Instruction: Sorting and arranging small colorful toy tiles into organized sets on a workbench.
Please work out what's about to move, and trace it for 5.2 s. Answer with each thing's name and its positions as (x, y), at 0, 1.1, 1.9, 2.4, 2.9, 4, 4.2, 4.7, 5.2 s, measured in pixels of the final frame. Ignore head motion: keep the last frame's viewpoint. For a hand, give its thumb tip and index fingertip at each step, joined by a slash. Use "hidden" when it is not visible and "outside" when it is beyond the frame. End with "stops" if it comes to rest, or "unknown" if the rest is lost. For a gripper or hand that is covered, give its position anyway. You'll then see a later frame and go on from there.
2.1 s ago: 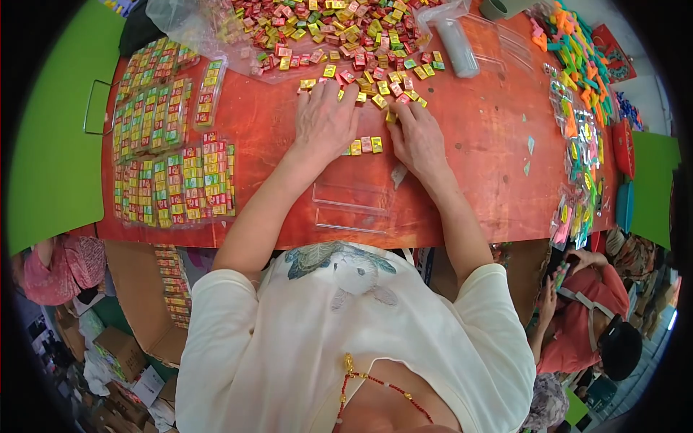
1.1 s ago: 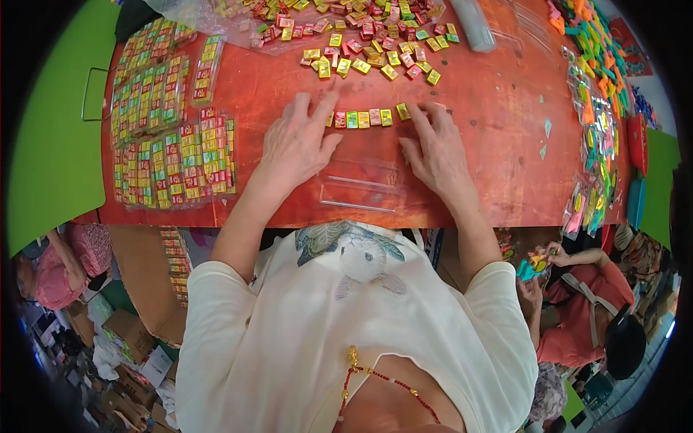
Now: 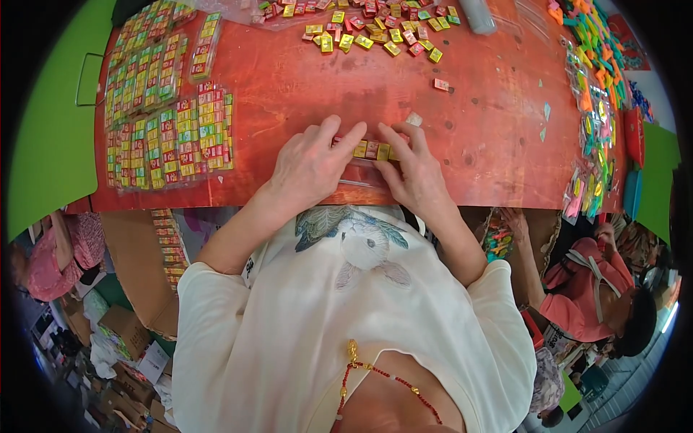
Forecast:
clear plastic tray: (366, 154) (352, 139) (328, 88) (299, 89) (206, 28) (205, 22) (194, 21) (190, 45) (190, 45)
row of multicolored tiles: (368, 149) (352, 137) (332, 88) (307, 83) (208, 23) (207, 20) (194, 21) (190, 45) (190, 45)
left hand: (346, 155)/(359, 126) (338, 151)/(320, 98) (333, 102)/(332, 68) (313, 101)/(325, 65) (218, 29)/(210, 21) (225, 34)/(222, 4) (212, 38)/(204, 12) (266, 101)/(269, 69) (254, 150)/(265, 119)
right hand: (383, 161)/(385, 130) (392, 151)/(392, 131) (348, 98)/(342, 70) (379, 137)/(369, 122) (397, 118)/(391, 102) (403, 121)/(398, 106) (396, 121)/(392, 106) (396, 118)/(393, 102) (398, 117)/(393, 100)

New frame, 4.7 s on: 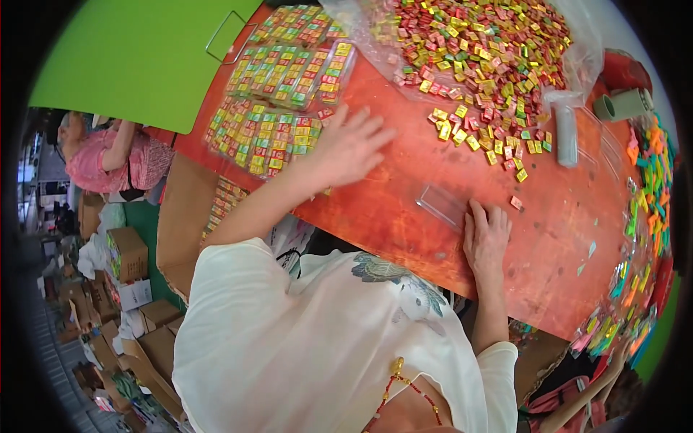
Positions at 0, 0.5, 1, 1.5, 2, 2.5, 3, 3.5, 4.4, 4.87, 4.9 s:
yellow tile: hidden hidden (448, 135) (440, 172) (440, 172) (440, 172) (440, 172) (446, 178) hidden hidden hidden
left hand: (377, 153)/(391, 128) (349, 188)/(371, 169) (436, 142)/(445, 112) (423, 149)/(431, 128) (423, 154)/(427, 139) (430, 160)/(433, 144) (431, 159)/(429, 143) (446, 166)/(448, 140) (454, 165)/(457, 135) stops
right hand: (470, 215)/(474, 201) (472, 214)/(474, 199) (466, 150)/(471, 130) (458, 164)/(463, 143) (444, 154)/(451, 142) (467, 168)/(479, 162) (450, 158)/(456, 150) (473, 176)/(474, 156) (471, 157)/(475, 140) (469, 147)/(474, 141) (471, 147)/(476, 141)

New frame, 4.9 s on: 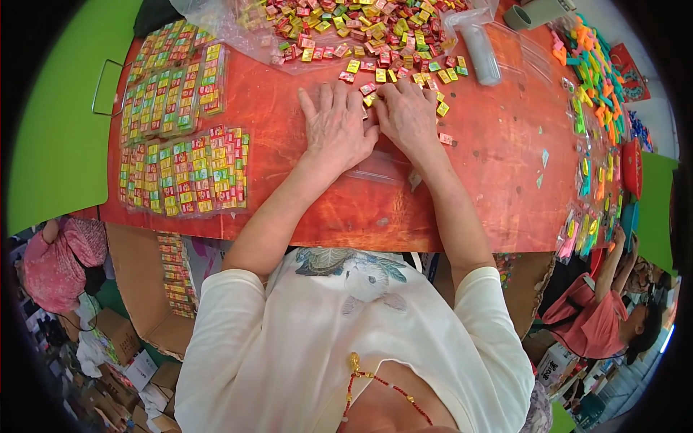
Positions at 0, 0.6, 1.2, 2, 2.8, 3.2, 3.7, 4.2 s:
yellow tile: hidden hidden hidden (384, 138) (389, 148) (392, 154) stops
left hand: (368, 122)/(354, 94) (358, 117)/(353, 97) (365, 124)/(360, 92) (363, 119)/(361, 89) (338, 129)/(340, 98) (343, 129)/(342, 97) (343, 128)/(343, 97) (349, 119)/(349, 106)
right hand: (378, 100)/(382, 92) (384, 100)/(392, 89) (385, 119)/(385, 106) (388, 114)/(398, 106) (379, 134)/(381, 119) (374, 99)/(369, 88) (392, 106)/(400, 107) (384, 118)/(384, 104)

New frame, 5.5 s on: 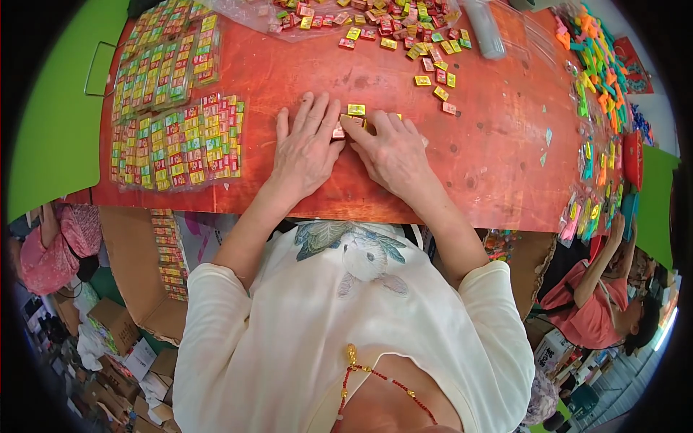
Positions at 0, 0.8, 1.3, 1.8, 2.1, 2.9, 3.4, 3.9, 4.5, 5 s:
clear plastic tray: (357, 132) (360, 133) (365, 137) (387, 140) (390, 144) (370, 143) (374, 134) (362, 150) (345, 149) (341, 150)
row of yellow and red tiles: (351, 128) (356, 128) (359, 131) (385, 134) (395, 141) (367, 139) (375, 131) (365, 138) (354, 146) (349, 145)
left hand: (336, 143)/(333, 101) (347, 137)/(347, 98) (357, 152)/(342, 97) (358, 152)/(367, 109) (391, 166)/(405, 133) (361, 164)/(368, 146) (365, 159)/(372, 136) (379, 170)/(384, 139) (357, 167)/(366, 129) (355, 163)/(363, 133)
right hand: (363, 144)/(356, 123) (370, 144)/(361, 124) (370, 148)/(361, 129) (416, 140)/(416, 119) (468, 146)/(473, 127) (381, 144)/(380, 132) (404, 141)/(404, 129) (405, 153)/(404, 128) stops

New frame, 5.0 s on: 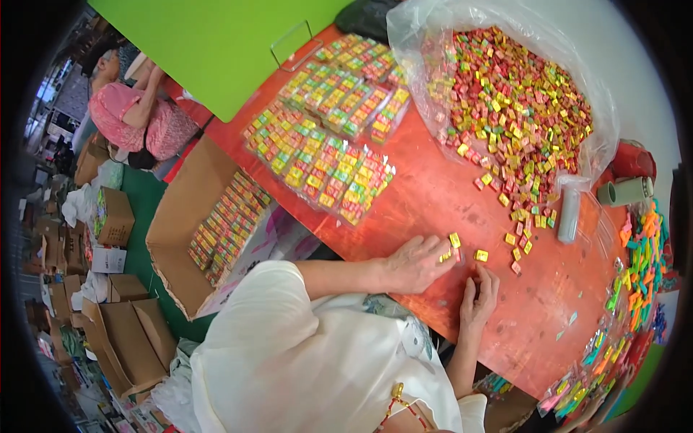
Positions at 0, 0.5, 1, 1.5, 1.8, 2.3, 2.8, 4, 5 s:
clear plastic tray: (437, 257) (404, 203) (398, 200) stops
row of yellow and red tiles: (444, 257) (411, 198) (400, 200) stops
yellow tile: (455, 240) (455, 240) (456, 243) (472, 245) (472, 245) (472, 245) (473, 247) hidden (466, 236)
yellow tile: (482, 255) (482, 255) (481, 255) (478, 252) (478, 252) (478, 252) (477, 256) (472, 240) (472, 241)
red tile: hidden hidden (481, 184) (476, 205) (473, 218) (467, 240) (469, 243) hidden (459, 233)
pink tile: hidden hidden (517, 267) (508, 265) (502, 263) (492, 261) (489, 259) (484, 248) (484, 248)
left hand: (435, 270)/(454, 253) (405, 215)/(422, 193) (449, 248)/(457, 231) (479, 214)/(490, 196) (471, 196)/(472, 189) (462, 239)/(472, 223) (457, 247)/(471, 232) (472, 255)/(484, 240) (486, 202)/(485, 193)
right hand: (472, 282)/(478, 265) (471, 282)/(477, 268) (476, 263)/(490, 251) (514, 259)/(522, 256) (505, 259)/(512, 253) (489, 267)/(497, 265) (481, 265)/(490, 259) (485, 272)/(493, 255) (490, 273)/(497, 258)

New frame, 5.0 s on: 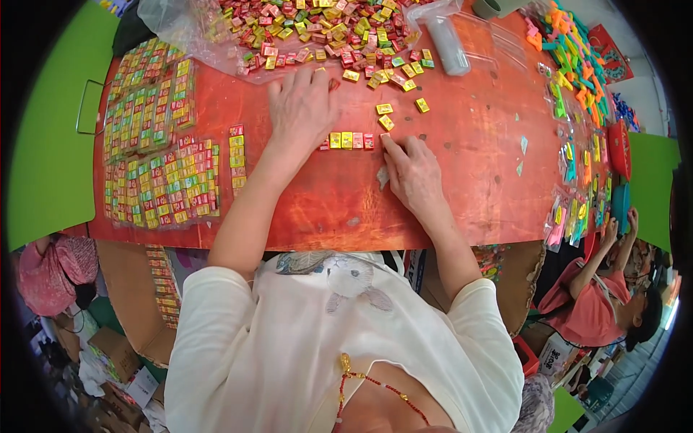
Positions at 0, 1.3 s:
left hand: (331, 93)/(324, 85) (333, 159)/(325, 117)
right hand: (390, 157)/(386, 137) (406, 134)/(411, 135)

